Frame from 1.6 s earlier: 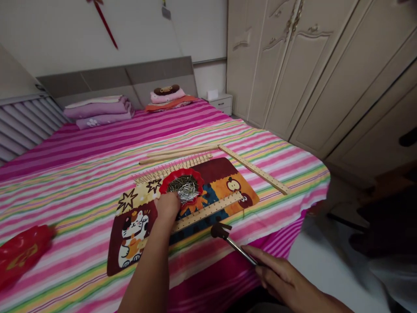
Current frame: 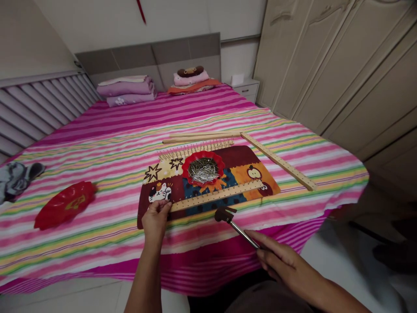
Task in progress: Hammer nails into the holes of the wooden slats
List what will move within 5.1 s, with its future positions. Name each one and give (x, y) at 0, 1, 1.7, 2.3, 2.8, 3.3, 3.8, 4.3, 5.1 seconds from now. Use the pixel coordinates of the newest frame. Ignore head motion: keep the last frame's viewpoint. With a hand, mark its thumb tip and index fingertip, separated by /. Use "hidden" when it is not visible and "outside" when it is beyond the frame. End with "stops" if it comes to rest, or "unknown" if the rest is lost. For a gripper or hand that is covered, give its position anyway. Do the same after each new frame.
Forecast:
claw hammer: (248, 238) (194, 215) (260, 238) (261, 233) (262, 235) (250, 236) (245, 239) (232, 236) (207, 224)
metal nail: hidden hidden hidden hidden (199, 168) (160, 204) (161, 205) (162, 205) (165, 206)
left hand: (171, 202)/(168, 203) (172, 205)/(171, 206) (202, 175)/(205, 174) (206, 172)/(207, 173) (200, 167)/(199, 167) (160, 203)/(157, 203) (162, 205)/(160, 206) (162, 204)/(160, 206) (164, 207)/(164, 206)
right hand: (255, 248)/(241, 231) (206, 224)/(186, 207) (273, 249)/(253, 233) (272, 245)/(253, 230) (275, 245)/(254, 232) (260, 249)/(245, 233) (254, 252)/(239, 233) (242, 247)/(226, 228) (218, 234)/(202, 220)

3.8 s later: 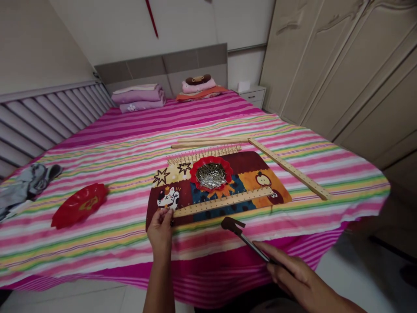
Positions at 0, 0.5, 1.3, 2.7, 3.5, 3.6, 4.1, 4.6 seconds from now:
claw hammer: (256, 249) (242, 245) (217, 230) (290, 245) (297, 216) (295, 218) (272, 223) (294, 223)
wooden slat with holes: (221, 203) (221, 203) (221, 203) (221, 203) (221, 203) (219, 201) (199, 207) (197, 208)
left hand: (171, 209)/(169, 210) (171, 208)/(169, 210) (173, 211)/(172, 210) (233, 248)/(237, 249) (241, 255)/(237, 242) (241, 254)/(238, 241) (238, 256)/(236, 252) (240, 256)/(238, 247)
right hand: (267, 264)/(250, 242) (254, 257)/(236, 236) (228, 242)/(211, 226) (298, 261)/(287, 241) (298, 217)/(292, 201) (296, 218)/(289, 203) (270, 222)/(264, 207) (295, 223)/(288, 212)

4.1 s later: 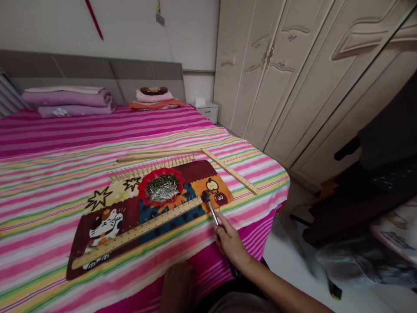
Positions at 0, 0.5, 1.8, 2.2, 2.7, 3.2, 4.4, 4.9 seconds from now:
claw hammer: (218, 225) (234, 221) (236, 217) (236, 216) (237, 217) (227, 207) (240, 218) (239, 219)
metal nail: hidden hidden (170, 185) (192, 202) (195, 202) (197, 201) hidden hidden
left hand: (193, 269)/(191, 265) (193, 269)/(192, 259) (174, 184)/(168, 186) (197, 201)/(191, 204) (197, 201)/(193, 203) (198, 203)/(197, 203) (174, 191)/(173, 194) (167, 192)/(167, 195)
right hand: (215, 225)/(213, 212) (233, 221)/(231, 212) (238, 220)/(232, 214) (239, 220)/(232, 213) (240, 220)/(233, 213) (233, 214)/(222, 202) (245, 222)/(236, 216) (243, 226)/(235, 217)

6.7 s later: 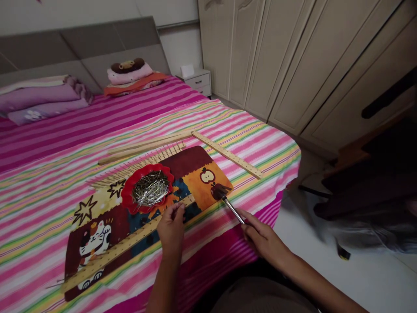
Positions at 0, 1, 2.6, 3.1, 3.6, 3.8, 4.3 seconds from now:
claw hammer: (237, 216) (205, 219) (233, 204) (233, 201) (238, 208) stops
metal nail: hidden hidden hidden hidden (135, 199) (164, 208) (178, 207)
left hand: (183, 204)/(182, 204) (185, 206)/(188, 207) (147, 199)/(148, 200) unknown
right hand: (242, 224)/(233, 209) (216, 231)/(198, 213) (236, 205)/(231, 197) (236, 202)/(228, 197) (237, 205)/(233, 197) stops

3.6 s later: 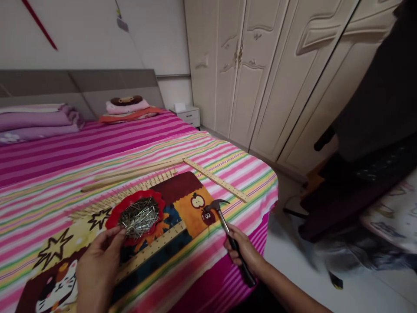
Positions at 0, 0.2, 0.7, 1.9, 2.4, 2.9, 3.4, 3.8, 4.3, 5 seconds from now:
claw hammer: (229, 234) (229, 235) (229, 233) (190, 248) (223, 226) (227, 231) stops
metal nail: (124, 228) (155, 237) (169, 236) (168, 239) (169, 235) hidden hidden hidden hidden hidden
metal nail: hidden hidden hidden hidden hidden hidden (121, 241) (129, 279) (133, 285) (157, 247)
left hand: (123, 227)/(121, 228) (154, 238)/(150, 236) (168, 238)/(168, 238) (170, 240)/(173, 242) (169, 244)/(170, 239) (134, 236)/(134, 239) (121, 240)/(117, 246) (122, 289)/(120, 299) (129, 295)/(128, 306) (159, 248)/(159, 248)
right hand: (228, 230)/(224, 223) (229, 230)/(224, 223) (228, 230)/(225, 222) (200, 259)/(184, 240) (221, 226)/(220, 214) (226, 228)/(224, 219) stops

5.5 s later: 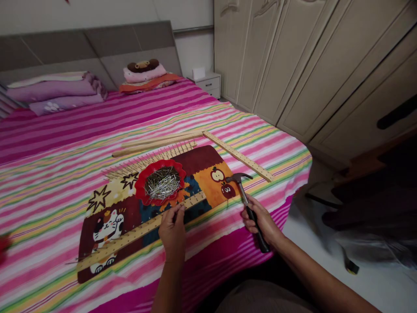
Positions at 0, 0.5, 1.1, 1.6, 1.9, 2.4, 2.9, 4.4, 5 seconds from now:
claw hammer: (248, 205) (236, 206) (211, 218) (242, 203) (242, 204) (243, 204) (242, 205) (198, 224) (243, 204)
metal nail: hidden hidden hidden hidden hidden (156, 192) (177, 208) (176, 210) hidden
left hand: (181, 207)/(182, 206) (184, 209)/(186, 208) (184, 210)/(187, 209) (164, 205)/(165, 203) (163, 191)/(164, 193) (156, 192)/(154, 194) (178, 210)/(178, 209) (179, 213)/(182, 213) (164, 213)/(165, 211)
right hand: (247, 204)/(244, 194) (240, 213)/(231, 197) (221, 228)/(206, 211) (241, 202)/(239, 193) (241, 202)/(238, 193) (241, 201)/(239, 193) (242, 202)/(239, 193) (210, 236)/(192, 218) (240, 200)/(238, 191)

